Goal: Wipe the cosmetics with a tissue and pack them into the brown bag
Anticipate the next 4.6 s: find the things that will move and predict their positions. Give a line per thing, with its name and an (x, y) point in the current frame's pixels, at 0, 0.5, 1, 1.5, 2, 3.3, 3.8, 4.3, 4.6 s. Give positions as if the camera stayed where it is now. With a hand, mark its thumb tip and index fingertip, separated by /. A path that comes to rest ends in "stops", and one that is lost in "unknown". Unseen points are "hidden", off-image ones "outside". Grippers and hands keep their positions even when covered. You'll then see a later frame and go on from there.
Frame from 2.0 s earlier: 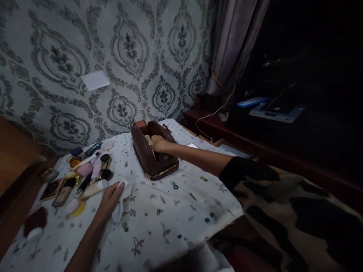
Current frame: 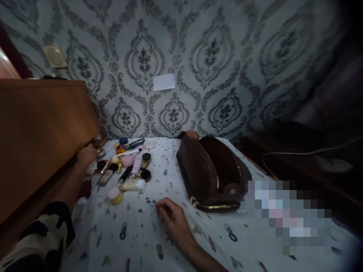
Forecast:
white tissue: (92, 165) (104, 177) (120, 195) (147, 224) (177, 202) (170, 200) (159, 221) (157, 216) (162, 215)
frosted jar with gold lid: (98, 144) (115, 157) (136, 174) (165, 197) (164, 207) (171, 194) (165, 197) (163, 193) (165, 191)
right hand: (159, 208)/(156, 211) (161, 211)/(155, 211) (159, 203)/(158, 198) (180, 192)/(167, 198) (178, 193)/(172, 196) (172, 206)/(175, 184) (167, 215)/(171, 189) (171, 207)/(171, 185) (174, 204)/(172, 188)

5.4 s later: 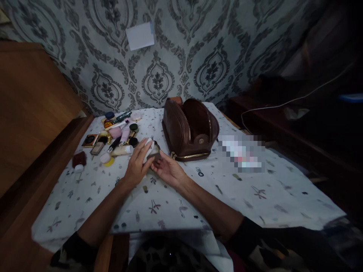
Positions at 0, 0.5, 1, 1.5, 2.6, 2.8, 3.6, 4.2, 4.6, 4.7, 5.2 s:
white tissue: (149, 150) (149, 153) (151, 157) (153, 153) (152, 157) (146, 163) (143, 165) (139, 163) (142, 171) (152, 166) (155, 163)
frosted jar with gold lid: (154, 150) (159, 148) (160, 149) (160, 150) (159, 148) (157, 151) (155, 153) (154, 155) (150, 158) (157, 154) (162, 149)
left hand: (152, 157)/(153, 142) (153, 157)/(153, 144) (155, 160)/(156, 149) (150, 158)/(157, 148) (148, 154)/(152, 151) (146, 152)/(152, 147) (142, 149)/(148, 150) (136, 144)/(133, 141) (140, 151)/(140, 147) (154, 161)/(154, 147) (152, 157)/(155, 153)
right hand: (158, 150)/(157, 152) (157, 152)/(159, 148) (160, 147)/(160, 147) (159, 150)/(161, 147) (161, 147)/(160, 147) (159, 149)/(158, 148) (160, 148)/(157, 148) (157, 149)/(155, 151) (153, 152)/(149, 154) (159, 148)/(153, 149) (167, 142)/(159, 145)

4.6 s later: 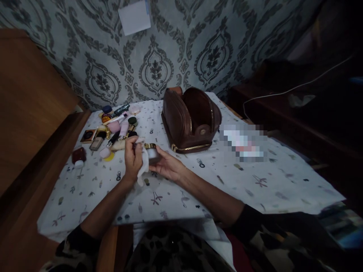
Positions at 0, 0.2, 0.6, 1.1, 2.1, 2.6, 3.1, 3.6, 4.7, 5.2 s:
white tissue: (143, 164) (152, 159) (155, 156) (148, 155) (153, 154) (149, 155) (148, 155) (146, 154) (149, 158) (139, 158)
frosted jar with gold lid: (150, 151) (158, 147) (162, 141) (158, 144) (160, 142) (158, 145) (159, 147) (159, 148) (156, 149) (152, 152)
left hand: (139, 144)/(139, 140) (155, 154)/(154, 140) (152, 150)/(155, 146) (147, 146)/(150, 141) (150, 151)/(156, 148) (147, 149)/(151, 145) (147, 148)/(152, 144) (147, 147)/(151, 143) (150, 150)/(152, 148) (141, 145)/(140, 145)
right hand: (154, 145)/(149, 148) (159, 141)/(153, 142) (167, 134)/(159, 137) (162, 139)/(159, 140) (166, 136)/(161, 138) (161, 139)/(158, 141) (159, 141)/(158, 141) (158, 143)/(157, 143) (155, 149)/(153, 144) (148, 159)/(151, 145)

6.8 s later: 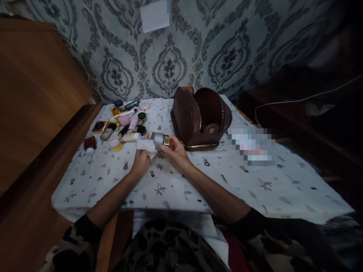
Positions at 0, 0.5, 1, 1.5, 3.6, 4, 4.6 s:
white tissue: (146, 147) (150, 149) (154, 147) (172, 157) (164, 165) (164, 163) (160, 158)
left hand: (154, 148)/(156, 140) (156, 146)/(156, 141) (160, 148)/(161, 137) (168, 161)/(177, 146) (167, 160)/(169, 156) (167, 159)/(167, 154) (161, 154)/(164, 149)
right hand: (160, 145)/(164, 140) (156, 150)/(167, 132) (160, 151)/(163, 136) (159, 155)/(159, 146) unknown

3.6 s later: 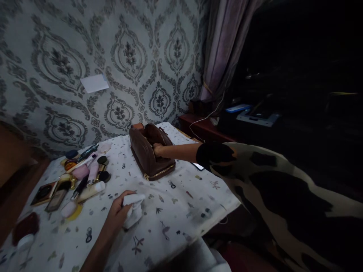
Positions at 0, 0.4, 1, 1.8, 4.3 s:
white tissue: (133, 209) (132, 208) (127, 203) (58, 182) (54, 170)
left hand: (134, 202)/(137, 196) (133, 202)/(134, 195) (127, 199)/(129, 191) (57, 175)/(61, 172) (53, 168)/(63, 164)

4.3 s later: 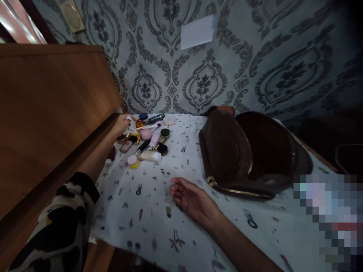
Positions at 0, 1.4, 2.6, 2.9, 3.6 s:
white tissue: (130, 124) hidden hidden (183, 185) (178, 193)
small pale jar with yellow lid: (133, 162) (179, 167) (176, 168) (178, 167) (181, 171)
right hand: (180, 181)/(173, 182) (183, 182)/(185, 171) (192, 177)/(187, 172) (190, 176)/(189, 173) (194, 177)/(185, 177)

